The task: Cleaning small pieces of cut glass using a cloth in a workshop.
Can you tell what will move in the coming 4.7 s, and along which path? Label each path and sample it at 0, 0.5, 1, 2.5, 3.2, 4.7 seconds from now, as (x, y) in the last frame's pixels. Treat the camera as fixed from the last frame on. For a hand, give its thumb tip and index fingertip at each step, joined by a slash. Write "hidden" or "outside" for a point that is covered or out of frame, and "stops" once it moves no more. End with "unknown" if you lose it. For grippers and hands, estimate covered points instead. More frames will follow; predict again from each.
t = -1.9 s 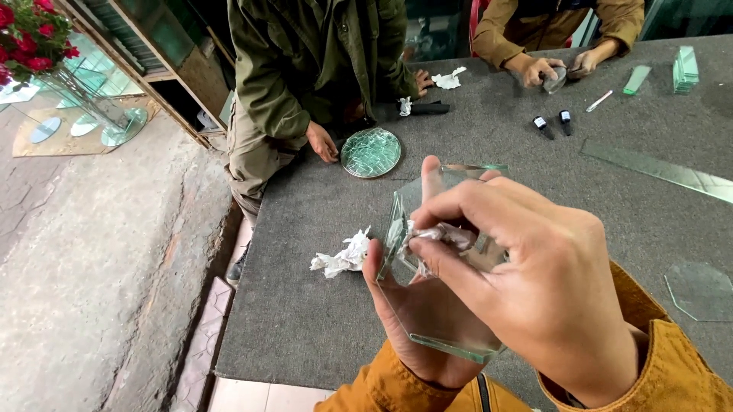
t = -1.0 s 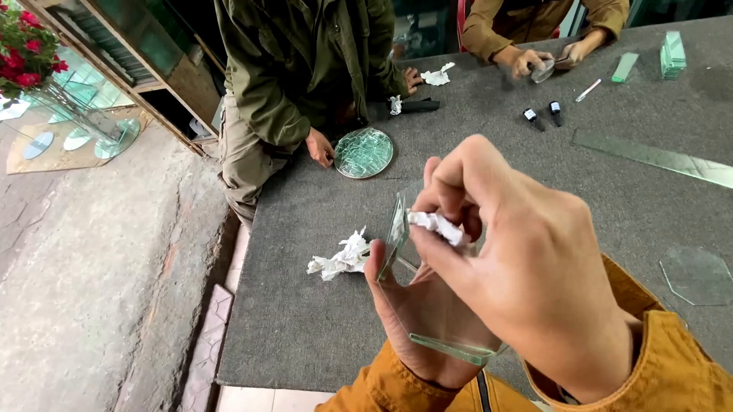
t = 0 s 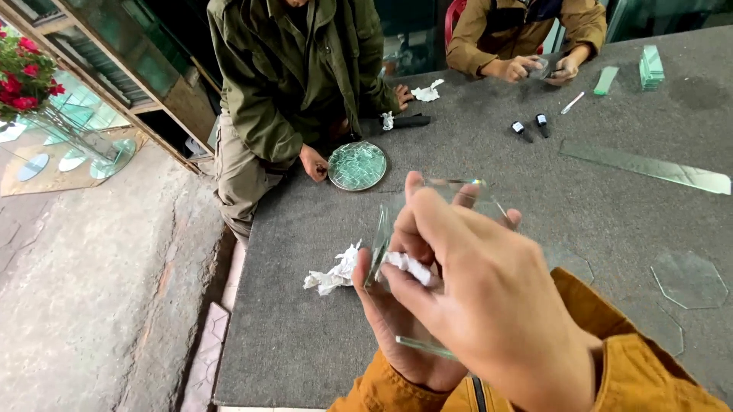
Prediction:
octagonal glass plate with upright side panels: (440, 270) (427, 257) (441, 277) (421, 246) (424, 253) (427, 247)
crumpled white wiping tissue: (409, 268) (416, 193) (419, 197) (448, 250) (397, 273) (405, 286)
left hand: (371, 246)/(432, 212) (354, 228)/(418, 185) (369, 249)/(430, 191) (353, 221)/(405, 150) (352, 228)/(412, 153) (358, 232)/(396, 162)
right hand: (395, 262)/(420, 260) (395, 195)/(415, 175) (408, 199)/(418, 194) (434, 247)/(421, 216) (385, 247)/(379, 241) (383, 266)/(392, 264)

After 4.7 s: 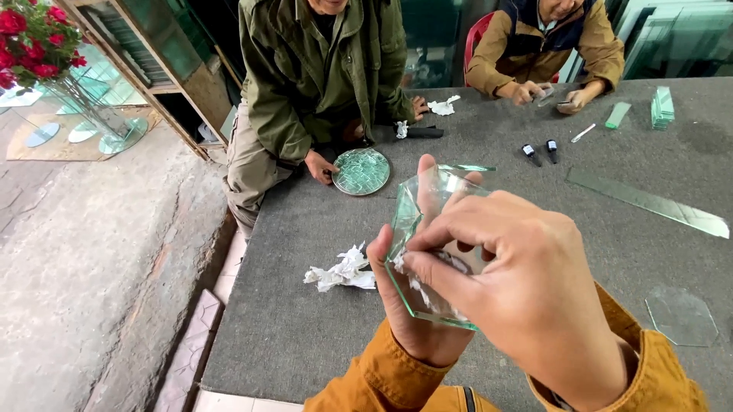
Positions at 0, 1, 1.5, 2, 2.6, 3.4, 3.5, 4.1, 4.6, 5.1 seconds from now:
octagonal glass plate with upright side panels: (449, 245) (445, 254) (449, 274) (445, 251) (448, 289) (439, 275) (446, 284) (454, 245) (446, 246) (424, 276)
crumpled white wiping tissue: (429, 277) (437, 246) (429, 245) (376, 321) (409, 249) (414, 271) (424, 230) (394, 287) (417, 292) (481, 258)
left hand: (386, 223)/(426, 162) (381, 238)/(424, 165) (374, 269)/(428, 192) (364, 257)/(403, 156) (363, 280)/(421, 182) (369, 259)/(427, 180) (372, 268)/(430, 190) (385, 237)/(427, 156) (378, 239)/(414, 156) (347, 276)/(400, 171)
right hand: (410, 256)/(419, 255) (415, 234)/(415, 229) (425, 211)/(423, 216) (379, 308)/(378, 311) (422, 240)/(411, 233) (406, 242)/(410, 240) (436, 198)/(433, 205) (408, 280)/(397, 281) (421, 273)/(410, 274) (487, 235)/(486, 243)

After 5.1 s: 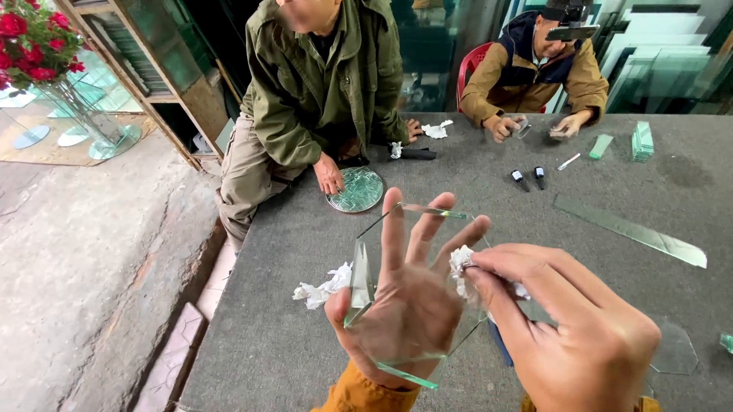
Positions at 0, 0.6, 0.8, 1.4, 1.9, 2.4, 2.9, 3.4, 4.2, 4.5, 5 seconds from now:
octagonal glass plate with upright side panels: (417, 292) (399, 295) (385, 310) (387, 306) (396, 254) (396, 258) (400, 245) (399, 239) (403, 210) (410, 211) (437, 185)
crumpled white wiping tissue: (472, 275) (480, 278) (533, 268) (525, 274) (527, 277) (492, 273) (490, 279) (489, 270) (468, 279) (517, 273) (545, 257)
left hand: (342, 289)/(397, 189) (325, 339)/(378, 242) (360, 258)/(412, 260) (297, 297)/(361, 234) (352, 230)/(400, 187) (359, 233)/(398, 189) (363, 219)/(402, 176) (360, 212)/(396, 170) (363, 189)/(396, 155) (378, 185)/(409, 151) (344, 174)/(405, 131)
right hand: (479, 253)/(478, 261) (488, 252)/(516, 278) (546, 247)/(549, 234) (529, 257)/(514, 259) (522, 249)/(512, 246) (490, 250)/(483, 246) (482, 254)/(477, 251) (488, 240)/(482, 240) (477, 276)/(463, 273) (530, 244)/(530, 248) (507, 224)/(510, 220)

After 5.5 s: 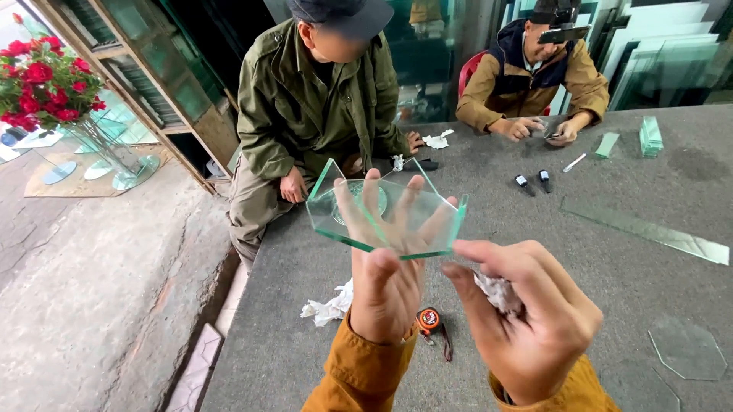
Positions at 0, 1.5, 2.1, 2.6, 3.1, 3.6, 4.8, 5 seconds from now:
octagonal glass plate with upright side panels: (386, 212) (373, 233) (384, 233) (391, 234) (381, 236) (371, 237) (376, 236) (379, 239)
crumpled white wiping tissue: (495, 288) (494, 260) (496, 275) (470, 283) (486, 271) (502, 228) (523, 304) (493, 287)
left hand: (384, 257)/(339, 174) (353, 297)/(333, 191) (369, 291)/(347, 191) (366, 277)/(365, 207) (344, 290)/(355, 197) (315, 288)/(358, 197) (307, 270)/(374, 202) (316, 277)/(370, 206)
right hand: (451, 260)/(471, 257) (459, 244)/(463, 246) (455, 261)/(464, 269) (440, 277)/(446, 265) (445, 260)/(454, 256) (473, 214)/(481, 218) (539, 277)/(503, 220) (497, 269)/(502, 261)

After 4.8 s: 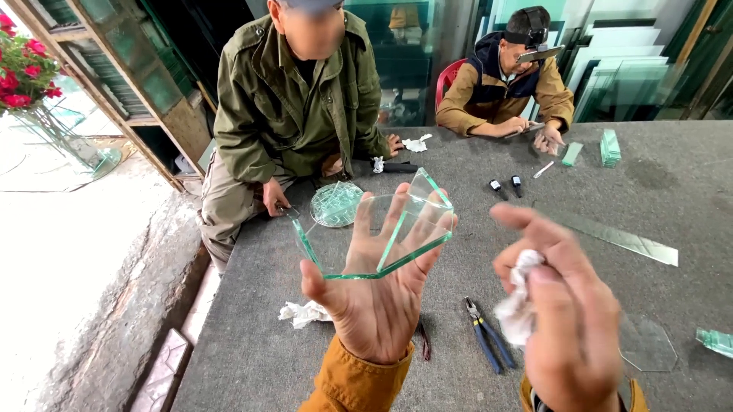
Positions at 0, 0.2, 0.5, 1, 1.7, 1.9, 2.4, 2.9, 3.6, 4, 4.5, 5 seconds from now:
octagonal glass plate with upright side panels: (373, 231) (380, 234) (391, 240) (387, 244) (389, 239) (378, 235) (388, 240) (386, 229) (315, 164) (304, 169) (257, 144) (307, 158)
crumpled white wiping tissue: (519, 298) (492, 281) (456, 303) (477, 294) (478, 295) (497, 270) (462, 300) (450, 301) (369, 223) (394, 211) (412, 196) (400, 227)
left hand: (304, 266)/(370, 198) (316, 273)/(370, 201) (343, 293)/(366, 201) (354, 307)/(353, 189) (360, 298)/(355, 188) (331, 289)/(359, 196) (351, 294)/(362, 198) (348, 276)/(363, 202) (246, 209)/(309, 137) (240, 217)/(288, 148) (155, 208)/(313, 105) (215, 226)/(291, 106)
right hand: (535, 271)/(499, 216) (496, 263)/(500, 256) (445, 277)/(444, 275) (464, 255)/(472, 259) (460, 254)/(462, 260) (496, 236)/(499, 239) (457, 251)/(458, 261) (438, 248)/(434, 257) (342, 177)/(352, 195) (374, 146)/(376, 165) (394, 142)/(404, 153) (375, 177)/(385, 200)

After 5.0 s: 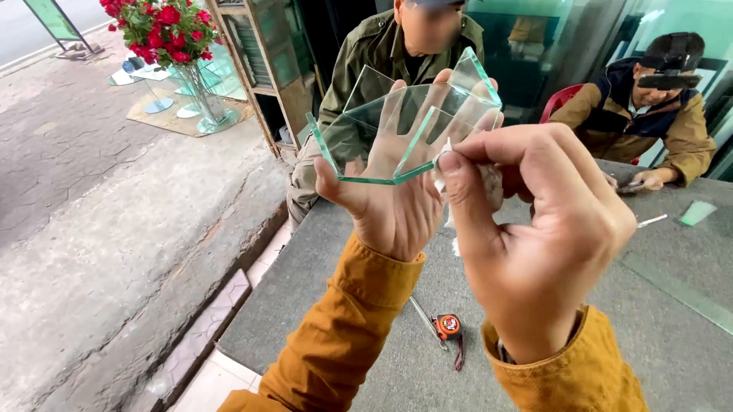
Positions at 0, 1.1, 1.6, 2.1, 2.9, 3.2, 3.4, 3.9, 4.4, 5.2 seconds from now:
octagonal glass plate with upright side panels: (403, 126) (407, 142) (403, 152) (401, 162) (420, 186) (420, 193) (416, 200) (406, 200) (397, 197) (395, 191)
crumpled white wiping tissue: (467, 185) (463, 264) (466, 238) (421, 282) (532, 287) (518, 268) (539, 250) (517, 251) (492, 248) (494, 294)
left hand: (322, 160)/(401, 83) (347, 187)/(381, 99) (323, 183)/(404, 118) (326, 194)/(397, 133) (326, 225)/(414, 132) (340, 243)/(401, 131) (351, 256)/(388, 127) (379, 274)/(358, 133) (361, 262)/(359, 141) (329, 217)/(395, 160)
right hand: (458, 139)/(461, 162) (408, 218)/(411, 218) (463, 212)/(481, 167) (429, 261)/(417, 240) (541, 256)/(567, 213) (521, 230)/(533, 228) (520, 221)/(560, 200) (499, 215)/(502, 225) (468, 219)/(474, 229) (518, 258)/(469, 229)

